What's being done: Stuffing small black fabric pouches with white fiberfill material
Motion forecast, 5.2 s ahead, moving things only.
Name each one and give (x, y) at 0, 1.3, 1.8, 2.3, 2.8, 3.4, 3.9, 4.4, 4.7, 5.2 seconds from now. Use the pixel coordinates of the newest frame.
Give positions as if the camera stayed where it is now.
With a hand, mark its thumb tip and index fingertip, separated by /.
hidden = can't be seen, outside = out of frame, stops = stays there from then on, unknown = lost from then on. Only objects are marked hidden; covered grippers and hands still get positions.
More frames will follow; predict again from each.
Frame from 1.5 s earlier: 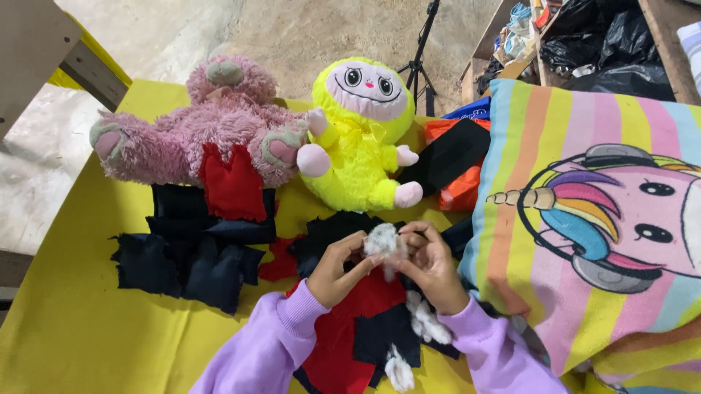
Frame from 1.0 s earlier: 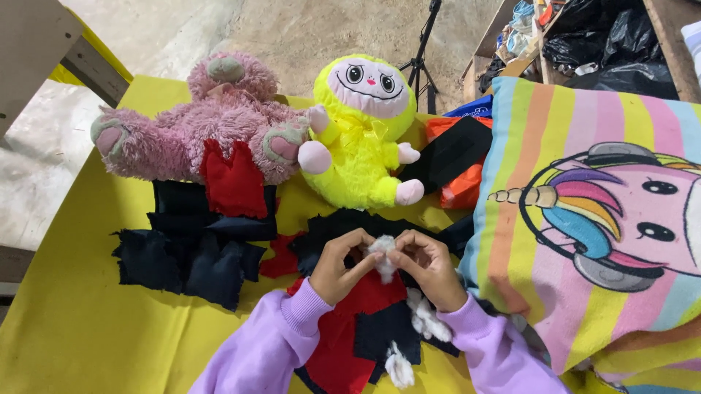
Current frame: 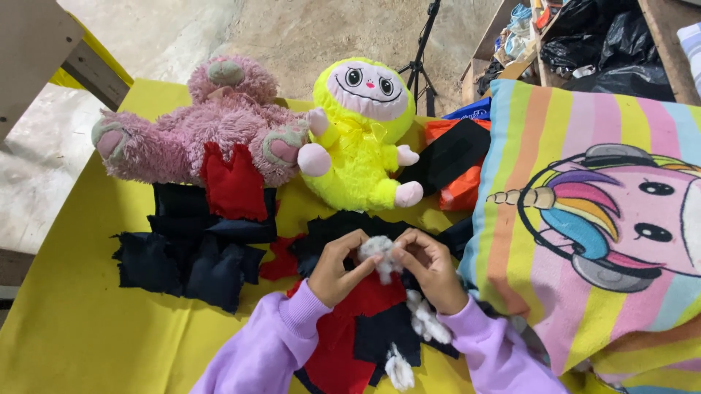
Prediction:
large white fiberfill clump: (380, 254) (399, 263) (430, 232) (420, 237) (417, 237) (410, 244) (405, 246) (408, 242) (392, 260) (407, 242)
small black fabric pouch: (324, 240) (324, 240) (324, 240) (336, 252) (342, 251) (339, 253) (348, 254) (351, 251) (355, 250) (352, 240)
small white fiberfill tuft: hidden hidden (380, 295) (372, 307) stops
tiny white fiberfill wisp: hidden hidden hidden (351, 242) (370, 272) (373, 270) (373, 270) (373, 270) (385, 287) (390, 291)
left hand: (380, 256)/(375, 257) (395, 282)/(398, 258) (386, 305)/(372, 300) (344, 238)/(330, 214) (367, 273)/(378, 260) (337, 243)/(336, 235) (350, 233)/(340, 231) (364, 256)/(358, 251) (367, 265)/(358, 253) (353, 249)/(359, 238)
right hand: (394, 248)/(396, 254) (383, 267)/(390, 268) (423, 230)/(433, 235) (411, 235)/(417, 240) (409, 237)/(411, 239) (398, 246)/(402, 250) (391, 251)/(395, 240) (393, 247)/(397, 241) (378, 268)/(378, 265) (398, 243)/(398, 241)

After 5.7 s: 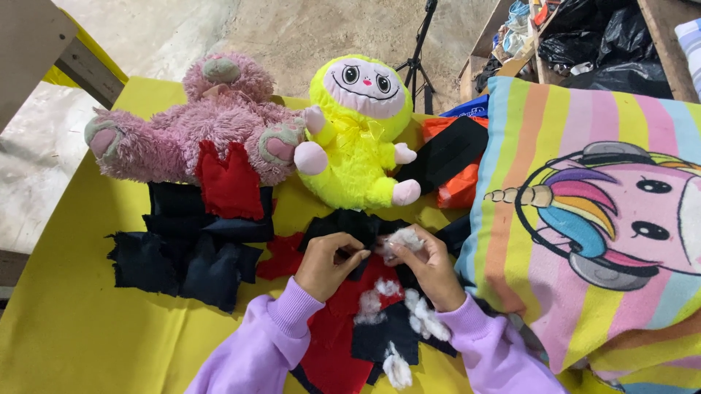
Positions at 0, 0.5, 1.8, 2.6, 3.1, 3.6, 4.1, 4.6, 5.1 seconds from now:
large white fiberfill clump: (401, 242) (391, 260) (394, 251) (391, 255) hidden hidden hidden hidden hidden
small black fabric pouch: (353, 246) (365, 258) (370, 258) (374, 265) (378, 260) (388, 232) (392, 241) (389, 243) (384, 240)
left hand: (365, 253)/(364, 250) (375, 269)/(369, 264) (376, 259)/(375, 258) (383, 260)/(383, 257) (376, 252)/(376, 253) (363, 233)/(360, 220) (361, 239)/(356, 253) (366, 247)/(368, 251) (358, 242)/(363, 241)
right hand: (393, 244)/(391, 242) (379, 263)/(379, 259) (385, 251)/(386, 248) (387, 261)/(383, 264) (375, 287)/(382, 268) (398, 244)/(390, 243) (393, 253)/(387, 252) (383, 262)/(384, 256) (376, 257)/(384, 248)

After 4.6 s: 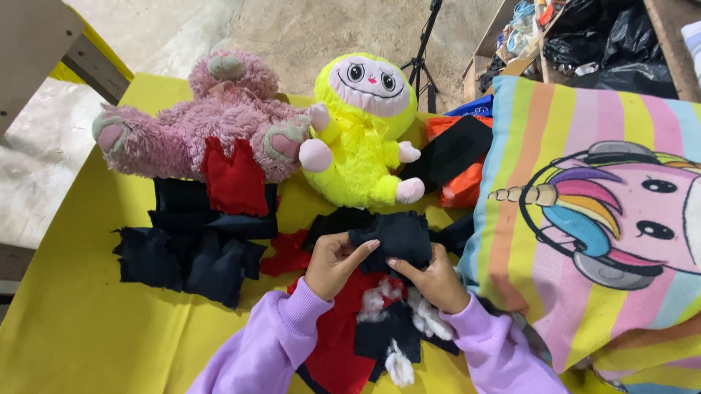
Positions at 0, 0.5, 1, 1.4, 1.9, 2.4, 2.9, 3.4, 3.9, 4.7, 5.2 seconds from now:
left hand: (368, 246)/(371, 250) (360, 241)/(365, 240) (365, 245)/(369, 244) (379, 249)/(381, 249) (368, 243)/(372, 244) (366, 246)/(368, 244) (371, 246)/(366, 252) (372, 248)/(365, 221) (380, 250)/(371, 258) (377, 245)/(366, 257) (381, 251)/(376, 256)
right hand: (385, 261)/(387, 255) (378, 256)/(387, 247) (381, 262)/(387, 252) (387, 266)/(383, 265) (377, 270)/(386, 263) (387, 266)/(391, 271) (386, 265)/(386, 266) (390, 257)/(390, 252) (387, 273)/(386, 280) (385, 278)/(400, 296) (369, 272)/(378, 272)

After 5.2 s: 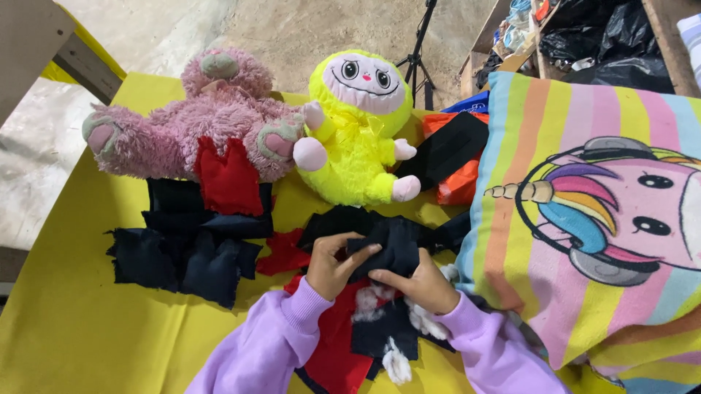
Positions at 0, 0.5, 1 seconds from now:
right hand: (366, 269)/(374, 269) (380, 265)/(394, 284) (383, 250)/(397, 273)

